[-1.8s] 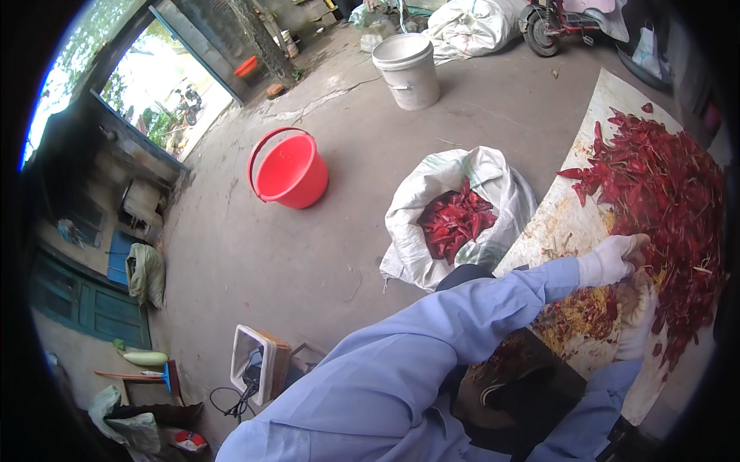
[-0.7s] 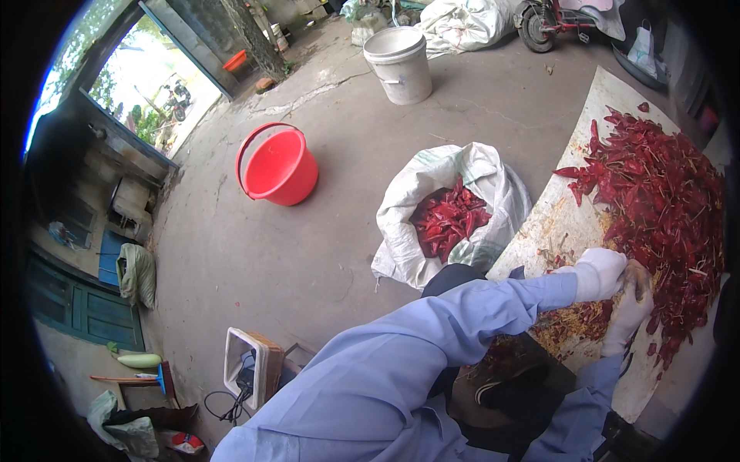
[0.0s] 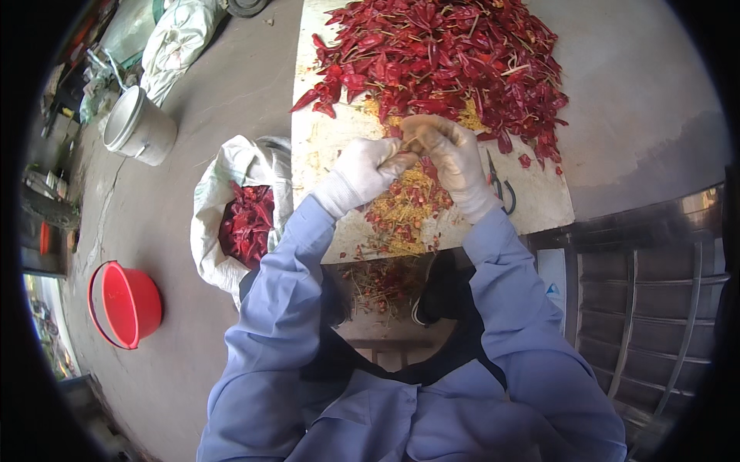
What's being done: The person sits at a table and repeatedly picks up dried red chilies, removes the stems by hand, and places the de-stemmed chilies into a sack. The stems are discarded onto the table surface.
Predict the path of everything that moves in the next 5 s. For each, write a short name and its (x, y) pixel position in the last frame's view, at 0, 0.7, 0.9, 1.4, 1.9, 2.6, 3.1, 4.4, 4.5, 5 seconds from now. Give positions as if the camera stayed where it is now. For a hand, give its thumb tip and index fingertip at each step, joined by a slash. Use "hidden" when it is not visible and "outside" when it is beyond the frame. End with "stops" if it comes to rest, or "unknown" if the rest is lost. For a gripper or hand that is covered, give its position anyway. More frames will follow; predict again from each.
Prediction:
handful of dried red chilies: (407, 147) (405, 160) (407, 166) (368, 128) (380, 131) (363, 136) (370, 123) (398, 168) (400, 172) hidden
left hand: (411, 158)/(389, 166) (409, 170)/(390, 170) (401, 177)/(387, 173) (369, 136)/(368, 128) (384, 140)/(382, 133) (356, 105)/(368, 110) (377, 125)/(378, 125) (417, 173)/(411, 160) (411, 179)/(404, 165) (245, 195)/(241, 189)
right hand: (421, 130)/(407, 124) (412, 146)/(404, 136) (417, 150)/(413, 149) (445, 165)/(445, 160) (433, 149)/(432, 144) (423, 163)/(440, 158) (426, 155)/(429, 152) (419, 139)/(408, 138) (415, 142)/(404, 142) (405, 177)/(399, 172)

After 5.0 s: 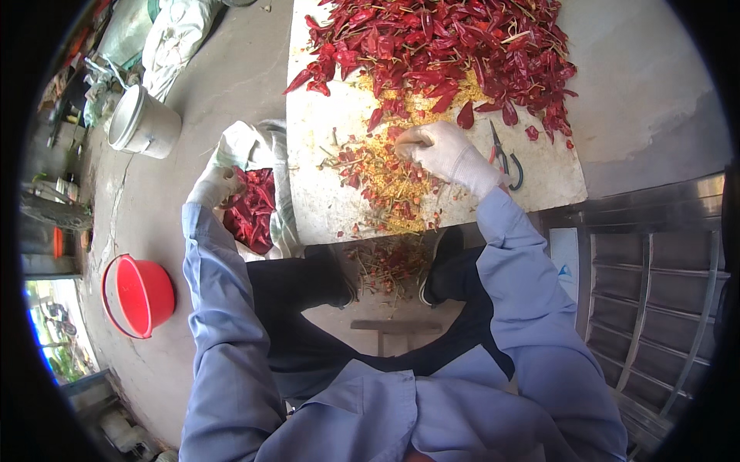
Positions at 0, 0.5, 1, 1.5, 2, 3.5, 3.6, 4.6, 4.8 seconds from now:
orange and black handled snips: (503, 159) (503, 159) (503, 159) (503, 159) (503, 159) (495, 153) (496, 155) (495, 153) (485, 135)
dried red chili pods: hidden (374, 116) (369, 125) (411, 110) (410, 114) (398, 121) (400, 121) (415, 161) (401, 138)
left hand: (244, 179)/(240, 173) (368, 121)/(361, 112) (365, 126)/(362, 120) (405, 118)/(403, 106) (401, 122)/(403, 104) (400, 130)/(399, 133) (402, 130)/(402, 134) (412, 175)/(413, 160) (393, 149)/(401, 136)
right hand: (399, 151)/(394, 147) (412, 149)/(416, 149) (424, 143)/(423, 141) (411, 118)/(409, 107) (414, 121)/(407, 98) (475, 148)/(483, 151) (483, 151)/(490, 153) (488, 155)/(491, 156) (470, 144)/(468, 136)

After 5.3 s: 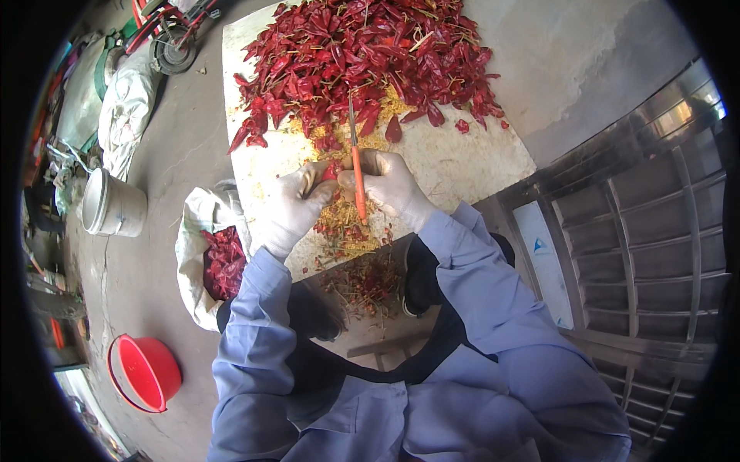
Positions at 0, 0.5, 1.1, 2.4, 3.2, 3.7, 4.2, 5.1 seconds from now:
orange and black handled snips: (356, 167) (356, 179) (350, 184) (350, 190) (390, 158) (417, 155) (447, 173) (447, 173)
dried red chili pods: (331, 172) (309, 158) (296, 156) (301, 161) (306, 162) (293, 154) (288, 158) (306, 161)
left hand: (327, 183)/(329, 166) (310, 165)/(314, 162) (299, 161)/(301, 165) (300, 168)/(300, 158) (305, 168)/(314, 178) (297, 158)/(305, 156) (297, 161)/(300, 155) (309, 161)/(304, 163)
right hand: (339, 175)/(341, 171) (338, 192)/(356, 176) (350, 192)/(371, 184) (352, 199)/(370, 194) (364, 166)/(366, 174) (404, 163)/(426, 159) (450, 170)/(462, 162) (398, 139)/(397, 129)

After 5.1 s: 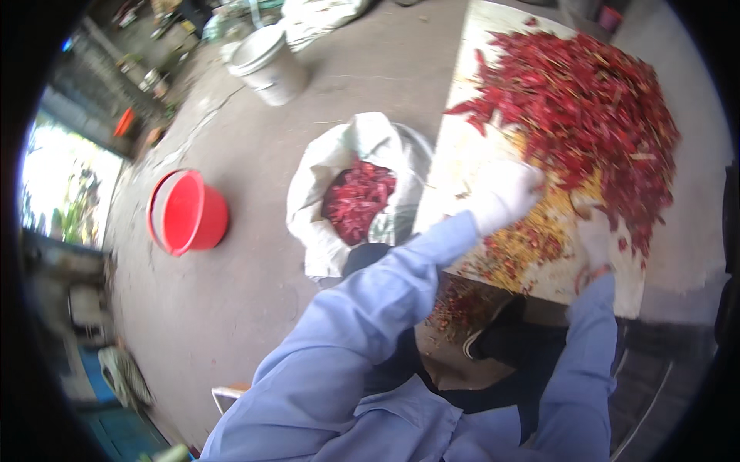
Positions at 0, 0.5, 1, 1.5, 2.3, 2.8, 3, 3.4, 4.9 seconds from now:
orange and black handled snips: (582, 277) (582, 277) (582, 277) (582, 277) (582, 277) (587, 266) (588, 265) (586, 252) (556, 235)
dried red chili pods: (536, 188) (554, 203) (559, 192) (553, 197) (512, 202) (519, 176) (517, 176) (518, 181) (516, 186)
left hand: (539, 192)/(533, 188) (531, 205)/(534, 199) (549, 210)/(540, 203) (565, 215)/(553, 202) (528, 214)/(530, 198) (533, 185)/(530, 176) (528, 182)/(524, 172) (528, 186)/(528, 178) (528, 195)/(520, 191)
right hand: (576, 215)/(580, 207) (569, 204)/(567, 191) (578, 191)/(576, 182) (570, 198)/(565, 188) (557, 201)/(546, 203) (587, 271)/(597, 275) (586, 273)/(595, 277) (579, 266)/(582, 267) (531, 237)/(547, 235)

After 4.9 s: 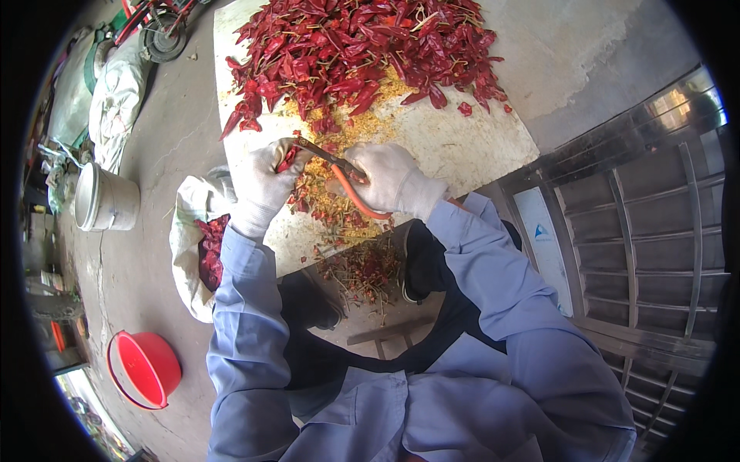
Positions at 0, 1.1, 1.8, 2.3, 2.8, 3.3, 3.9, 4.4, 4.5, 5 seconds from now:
orange and black handled snips: (343, 172) (440, 145) stops
handful of dried red chilies: hidden hidden hidden (334, 147) (328, 142) (328, 151) (285, 137) (295, 143) (293, 143) (310, 146)
left hand: (305, 155)/(295, 159) (221, 209)/(216, 202) (272, 184)/(272, 173) (313, 164)/(299, 146) (324, 144)/(309, 122) (329, 154)/(333, 157) (278, 130)/(288, 127) (287, 136)/(292, 142) (288, 137)/(295, 143) (302, 144)/(307, 143)
right hand: (332, 189)/(356, 171) (437, 141)/(440, 136) (341, 145)/(333, 141) (339, 126)/(338, 122) (336, 120)/(328, 119) (331, 121)/(326, 119) (320, 144)/(317, 146) (307, 162)/(315, 155) (309, 154)/(311, 151) (322, 127)/(321, 129)

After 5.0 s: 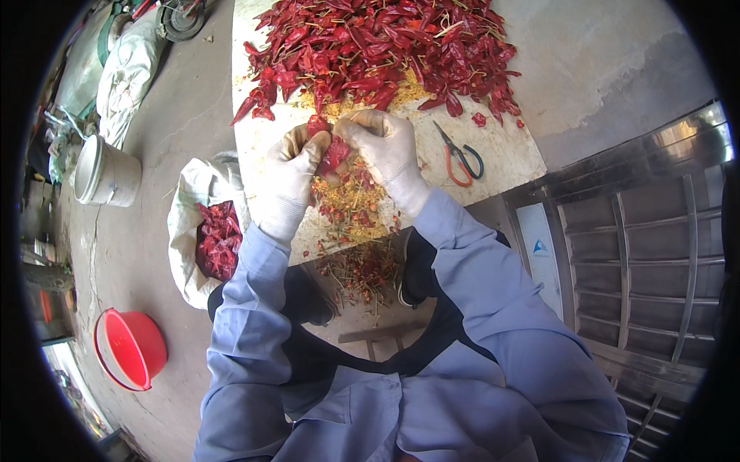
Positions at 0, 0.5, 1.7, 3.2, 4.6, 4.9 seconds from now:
chili stems and scraps: (347, 200) (347, 200) (341, 187) (362, 201) hidden hidden
left hand: (320, 138)/(324, 137) (329, 144)/(332, 147) (275, 191)/(268, 164) (328, 162)/(348, 138) (371, 251)/(372, 246) (374, 243)/(374, 237)
right hand: (342, 123)/(340, 124) (341, 129)/(339, 129) (399, 163)/(394, 152) (413, 155)/(411, 153) (433, 45)/(453, 30) (436, 57)/(447, 42)

